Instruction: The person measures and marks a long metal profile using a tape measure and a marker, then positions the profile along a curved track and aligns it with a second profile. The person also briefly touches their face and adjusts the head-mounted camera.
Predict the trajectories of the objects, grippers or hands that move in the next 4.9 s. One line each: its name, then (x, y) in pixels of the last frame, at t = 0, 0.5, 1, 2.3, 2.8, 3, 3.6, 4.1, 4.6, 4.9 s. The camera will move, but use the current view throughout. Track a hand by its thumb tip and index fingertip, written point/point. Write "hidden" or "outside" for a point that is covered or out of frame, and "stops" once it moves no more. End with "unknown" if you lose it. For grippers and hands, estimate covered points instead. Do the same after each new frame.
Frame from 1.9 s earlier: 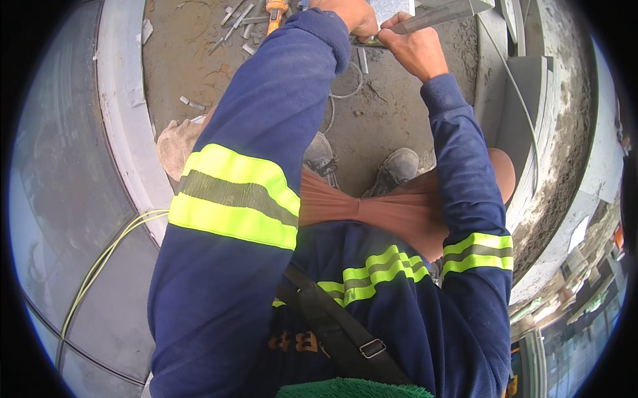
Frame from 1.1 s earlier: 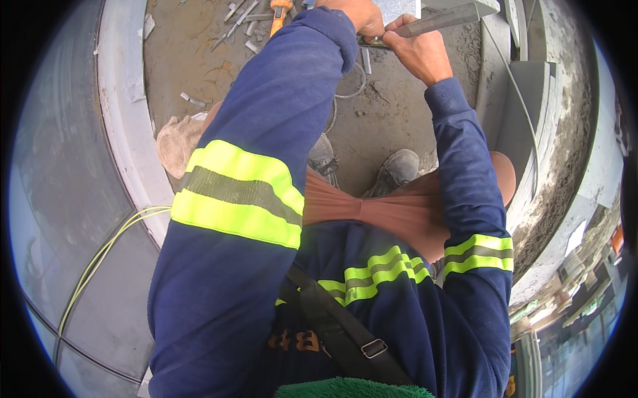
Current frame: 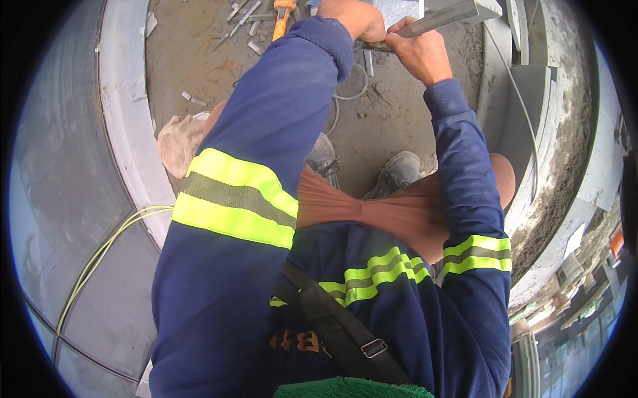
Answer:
tape measure with green blade: (371, 46) (320, 41) (346, 40) stops
thin gray stone strip: (435, 20) (435, 20) (433, 23) (430, 28) (430, 27) (429, 26) (423, 28) (407, 26) (430, 22) (426, 20)
left hand: (377, 35)/(363, 26) (300, 37)/(278, 32) (324, 35)/(318, 28) (326, 38)/(321, 31) (328, 39)/(321, 32) (327, 41)/(321, 33) (330, 39)/(322, 32) stops

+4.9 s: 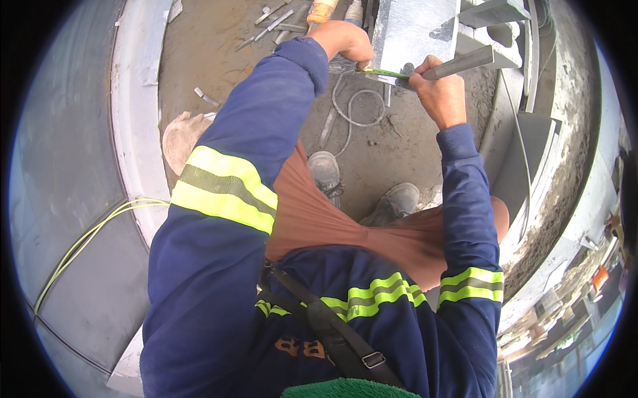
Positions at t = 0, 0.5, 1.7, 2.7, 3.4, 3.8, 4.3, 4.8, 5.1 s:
tape measure with green blade: (377, 71) (374, 72) hidden hidden (392, 78) (394, 79) (397, 81) (396, 80) (405, 95)
thin gray stone strip: (454, 66) (434, 67) (389, 33) (439, 43) (429, 53) (457, 70) (462, 71) (457, 69) (454, 72)
left hand: (359, 65)/(354, 53) (359, 66)/(352, 54) (390, 83)/(369, 71) (398, 73)/(379, 61) (392, 72)/(384, 56) (400, 68)/(383, 57) (399, 69)/(386, 57) (394, 68)/(386, 60) (383, 89)/(380, 84)
right hand: (415, 76)/(419, 74) (409, 75)/(413, 72) (394, 64)/(396, 59) (408, 62)/(413, 62) (407, 55)/(410, 57) (414, 67)/(419, 74) (418, 67)/(422, 74) (414, 66)/(419, 73) (413, 69)/(419, 76)

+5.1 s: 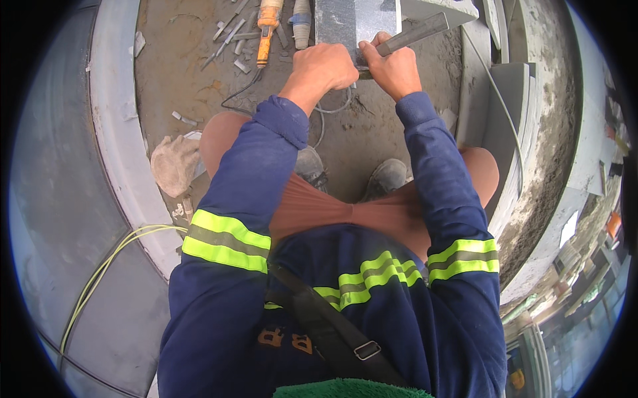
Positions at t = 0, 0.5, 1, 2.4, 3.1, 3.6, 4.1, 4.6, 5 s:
tape measure with green blade: (363, 73) (350, 100) (360, 110) (354, 100) (367, 74) (340, 69) (340, 68) (316, 75) (314, 75)
thin gray stone strip: (406, 38) (413, 63) (422, 65) (484, 95) (447, 97) (449, 85) (448, 88) (414, 97) (418, 96)
left hand: (339, 72)/(337, 68) (332, 95)/(327, 99) (339, 104)/(334, 107) (334, 93)/(330, 96) (343, 71)/(336, 72) (308, 67)/(307, 64) (305, 63)/(312, 64) (284, 76)/(285, 73) (281, 75)/(283, 73)
right hand: (363, 45)/(372, 50) (367, 51)/(381, 61) (372, 47)/(383, 60) (437, 44)/(429, 51) (400, 73)/(399, 82) (401, 69)/(401, 79) (403, 68)/(400, 74) (364, 74)/(363, 77) (366, 73)/(361, 77)

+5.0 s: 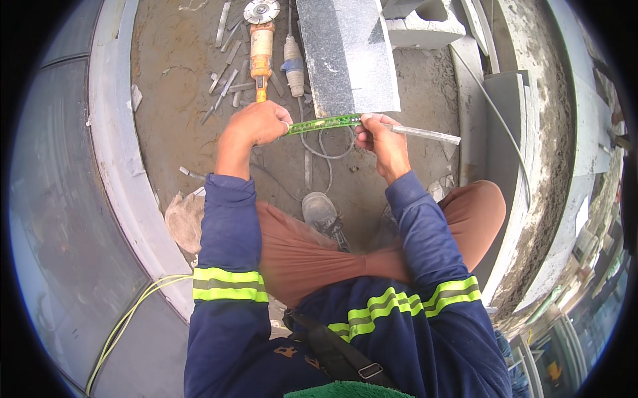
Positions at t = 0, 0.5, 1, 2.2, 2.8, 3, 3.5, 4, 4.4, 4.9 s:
tape measure with green blade: (315, 125) (318, 123) (329, 121) (330, 121) (330, 120) (329, 121) (328, 120) (328, 121) (328, 120) (357, 126)
thin gray stone strip: (419, 132) (416, 129) (415, 129) (413, 132) (413, 137) (413, 136) (414, 131) (412, 130) (411, 129) (438, 148)
left hand: (282, 129)/(284, 126) (292, 126)/(294, 121) (307, 120)/(308, 119) (306, 120)/(307, 118) (308, 120)/(304, 118) (306, 120)/(304, 117) (306, 120)/(302, 119) (305, 121)/(306, 120) (306, 121)/(307, 119) (334, 121)/(331, 122)
right hand: (365, 116)/(361, 121) (366, 114)/(364, 122) (365, 114)/(364, 122) (364, 114)/(361, 121) (364, 116)/(360, 121) (363, 117)/(360, 119) (361, 115)/(359, 119) (361, 115)/(361, 119) (361, 115)/(360, 119) (390, 123)/(387, 124)

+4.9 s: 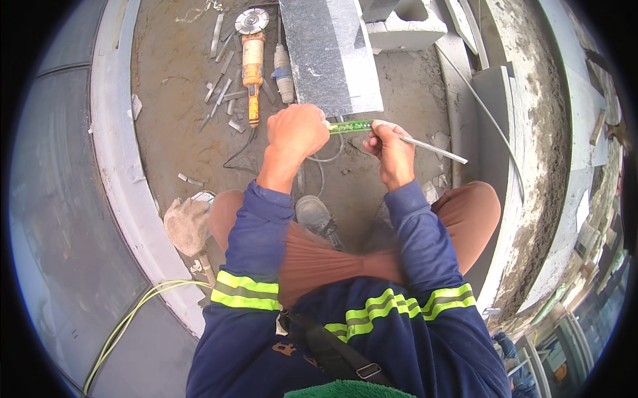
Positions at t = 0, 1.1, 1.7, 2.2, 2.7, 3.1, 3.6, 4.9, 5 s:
tape measure with green blade: (344, 127) (348, 112) (351, 110) (347, 111) (341, 112) (342, 112) (344, 114) (377, 172) (377, 173)
thin gray stone strip: (425, 145) (423, 129) (425, 130) (421, 104) (400, 89) (400, 89) (394, 91) (403, 88) (403, 88)
left hand: (321, 124)/(319, 124) (324, 110)/(311, 102) (325, 109)/(315, 99) (328, 107)/(323, 99) (332, 107)/(326, 98) (332, 107)/(327, 100) (332, 105)/(326, 99) (358, 169)/(351, 166) (358, 171)/(351, 167)
right hand: (376, 123)/(374, 125) (379, 110)/(377, 109) (382, 106)/(380, 107) (374, 97)/(375, 102) (355, 98)/(359, 100) (355, 99)/(359, 101) (351, 101)/(356, 101) stops

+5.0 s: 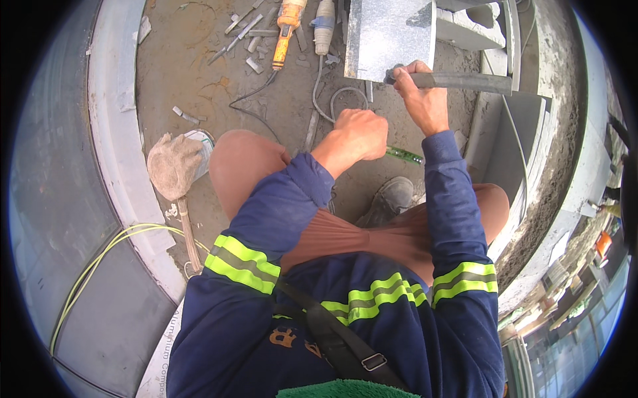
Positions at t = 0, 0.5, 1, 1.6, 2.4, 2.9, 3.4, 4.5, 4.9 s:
tape measure with green blade: (399, 152) (398, 157) (399, 158) (398, 157) (354, 76) (355, 75) (354, 78) stops
thin gray stone strip: (454, 81) (454, 82) (455, 86) (454, 78) (423, 82) (397, 75) (397, 76) (387, 67) (390, 65)
left hand: (380, 145)/(372, 139) (371, 147)/(370, 144) (374, 147)/(373, 144) (375, 145)/(370, 142) (335, 70)/(329, 68) (334, 71)/(326, 67) (332, 74)/(331, 72) stops
right hand: (397, 72)/(400, 80) (397, 74)/(401, 82) (398, 73)/(399, 80) (401, 72)/(401, 79) (397, 96)/(388, 95) (379, 88)/(385, 87) (379, 92)/(382, 96) (383, 92)/(388, 93) (384, 91)/(391, 100)

